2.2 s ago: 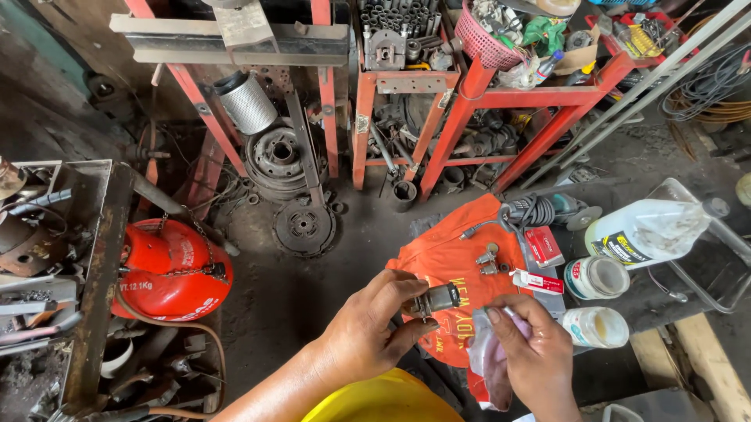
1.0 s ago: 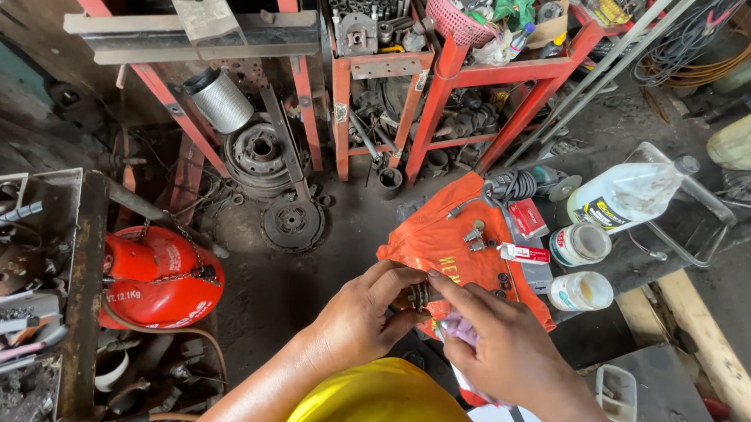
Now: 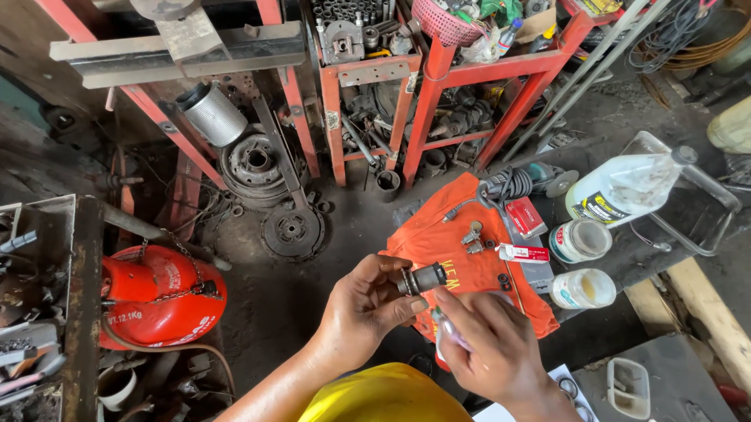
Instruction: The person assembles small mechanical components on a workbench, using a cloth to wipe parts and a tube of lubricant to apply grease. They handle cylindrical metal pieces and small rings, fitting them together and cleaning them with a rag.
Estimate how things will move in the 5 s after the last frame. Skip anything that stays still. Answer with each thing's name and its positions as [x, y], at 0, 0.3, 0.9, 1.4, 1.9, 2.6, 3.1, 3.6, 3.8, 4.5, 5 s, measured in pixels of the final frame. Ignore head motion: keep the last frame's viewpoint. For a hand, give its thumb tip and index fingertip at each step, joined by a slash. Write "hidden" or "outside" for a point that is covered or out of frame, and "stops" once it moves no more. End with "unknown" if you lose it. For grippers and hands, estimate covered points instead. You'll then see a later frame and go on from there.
metal piston with black seal: [424, 279] [420, 272] [427, 297] [419, 287] [423, 284] [488, 279] [497, 281] [492, 280] [492, 283] [500, 281] [493, 286]
pink, white and red rag: [452, 335] [454, 322] [463, 374] [449, 380] [487, 390] outside outside outside [543, 373] [530, 331] [544, 349]
left hand: [421, 307]/[410, 275] [407, 286]/[413, 279] [402, 304]/[428, 299] [414, 305]/[413, 288] [423, 294]/[414, 288] [487, 290]/[482, 280] [495, 290]/[489, 287] [489, 287]/[485, 278] [488, 295]/[484, 277] [489, 293]/[494, 278] [483, 294]/[492, 279]
right hand: [453, 319]/[440, 292] [456, 307]/[440, 284] [454, 340]/[447, 285] [440, 348]/[441, 299] [478, 367]/[479, 332] [518, 412]/[512, 389] [517, 415]/[511, 393] [517, 375]/[510, 371] [527, 330]/[521, 321] [511, 295]/[507, 279] [531, 316]/[526, 297]

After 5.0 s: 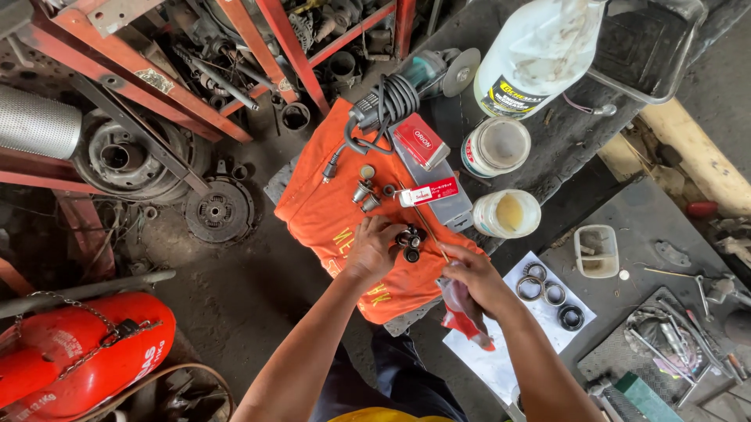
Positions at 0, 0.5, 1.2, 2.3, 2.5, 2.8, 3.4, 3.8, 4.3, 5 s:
cylindrical metal piston: [370, 203] [370, 203] hidden [321, 354] [311, 369] [288, 358] [237, 350] [175, 363] [104, 384] [146, 408]
pink, white and red rag: [464, 311] [467, 342] [466, 386] [545, 273] [548, 267] [567, 296] [508, 299] outside outside [242, 407]
left hand: [399, 249]/[404, 230] [397, 253]/[406, 229] [372, 205]/[370, 192] [324, 361]/[316, 350] [313, 374]/[307, 360] [291, 371]/[285, 354] [231, 359]/[237, 337] [164, 376]/[185, 358] [99, 391]/[116, 387] [164, 421]/[147, 394]
right hand: [443, 276]/[438, 248] [452, 304]/[447, 279] [459, 344]/[452, 335] [517, 246]/[505, 210] [520, 248]/[511, 227] [536, 254]/[515, 216] [518, 247]/[527, 215] [320, 383]/[307, 294] [209, 384]/[143, 356] [232, 375]/[194, 356]

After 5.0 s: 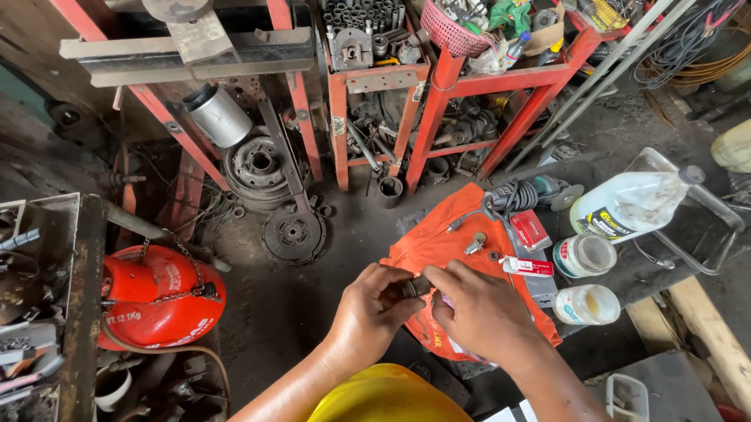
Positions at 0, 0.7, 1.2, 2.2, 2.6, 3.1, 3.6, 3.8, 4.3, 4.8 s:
cylindrical metal piston: [414, 287] [415, 286] [425, 301] [422, 291] [422, 289] [433, 301] [418, 280] [421, 287] [394, 329] [428, 322]
pink, white and red rag: [448, 322] [465, 376] [462, 342] [463, 344] [462, 346] [464, 362] [470, 318] [431, 349] [407, 393] [437, 385]
small black rubber seal ring: [508, 297] [508, 297] [508, 297] [508, 297] [508, 297] [508, 297] [508, 297] [510, 296] [514, 291] [520, 286]
left hand: [419, 301]/[413, 281] [412, 304]/[414, 275] [427, 318]/[425, 291] [415, 302]/[417, 282] [406, 291]/[418, 297] [418, 302]/[430, 295] [416, 306]/[418, 295] [412, 290]/[421, 293] [387, 335]/[397, 336] [424, 330]/[428, 326]
right hand: [446, 300]/[431, 276] [456, 317]/[432, 286] [455, 316]/[444, 307] [460, 321]/[452, 290] [460, 317]/[459, 287] [462, 325]/[462, 292] [471, 364]/[457, 314] [520, 312]/[512, 291] [504, 287]/[503, 283] [519, 286]/[519, 275]

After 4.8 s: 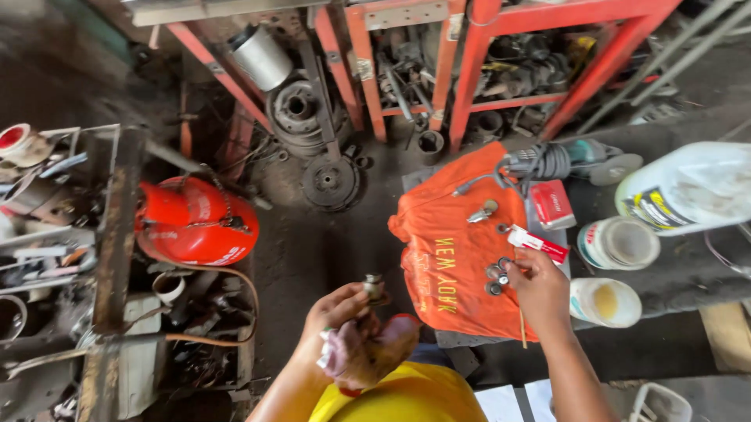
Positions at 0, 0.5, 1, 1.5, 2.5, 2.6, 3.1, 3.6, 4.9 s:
cylindrical metal piston: [374, 287] [394, 281] [340, 283] [341, 250] [363, 264] [361, 252] [373, 232] [381, 259] [377, 243]
pink, white and red rag: [366, 351] [361, 355] [311, 353] [314, 327] [335, 326] [317, 326] [327, 309] [323, 319] [323, 323]
small black rubber seal ring: [512, 267] [404, 279] [341, 279] [335, 246] [356, 262] [354, 249] [377, 227] [392, 259] [384, 239]
left hand: [365, 295]/[376, 292] [387, 291]/[404, 281] [331, 275]/[364, 280] [337, 230]/[370, 252] [364, 234]/[359, 264] [344, 230]/[374, 259] [373, 248]/[386, 236] [375, 281]/[372, 252] [369, 245]/[362, 254]
right hand: [507, 267]/[512, 255] [413, 286]/[424, 262] [343, 290]/[363, 247] [326, 263]/[368, 192] [381, 266]/[425, 186] [386, 263]/[435, 183] [396, 264]/[447, 219] [427, 281]/[393, 246] [424, 271]/[388, 243]

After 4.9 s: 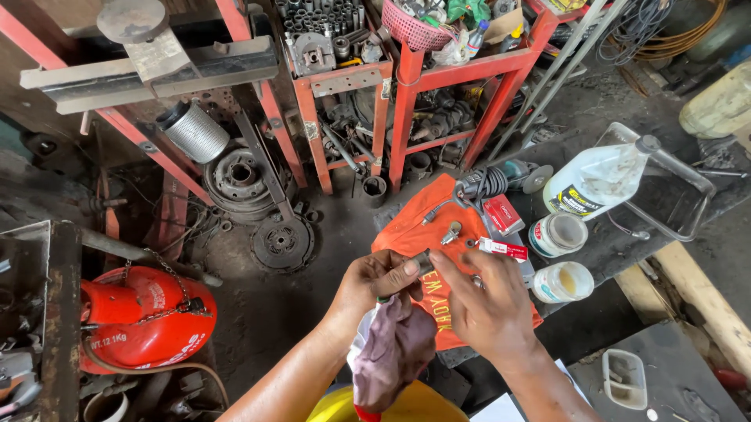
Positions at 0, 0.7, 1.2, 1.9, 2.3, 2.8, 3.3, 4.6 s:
cylindrical metal piston: [420, 264] [418, 262] [415, 266] [408, 278] [381, 241] [383, 234] [373, 238] [399, 276]
pink, white and red rag: [391, 349] [398, 356] [396, 360] [377, 360] [380, 333] [369, 314] [439, 307] [413, 329]
small black rubber seal ring: [427, 258] [424, 254] [422, 258] [419, 273] [386, 232] [385, 226] [375, 229] [407, 268]
left hand: [416, 266]/[407, 278] [404, 254]/[426, 280] [402, 259]/[410, 288] [415, 294]/[407, 281] [381, 251]/[377, 266] [371, 234]/[372, 265] [362, 244]/[376, 249] [404, 290]/[395, 275]
right hand: [468, 276]/[439, 257] [463, 274]/[440, 261] [457, 286]/[435, 273] [445, 292]/[411, 280] [402, 340]/[403, 290] [384, 329]/[397, 325] [450, 314]/[444, 284] [433, 310]/[424, 284]

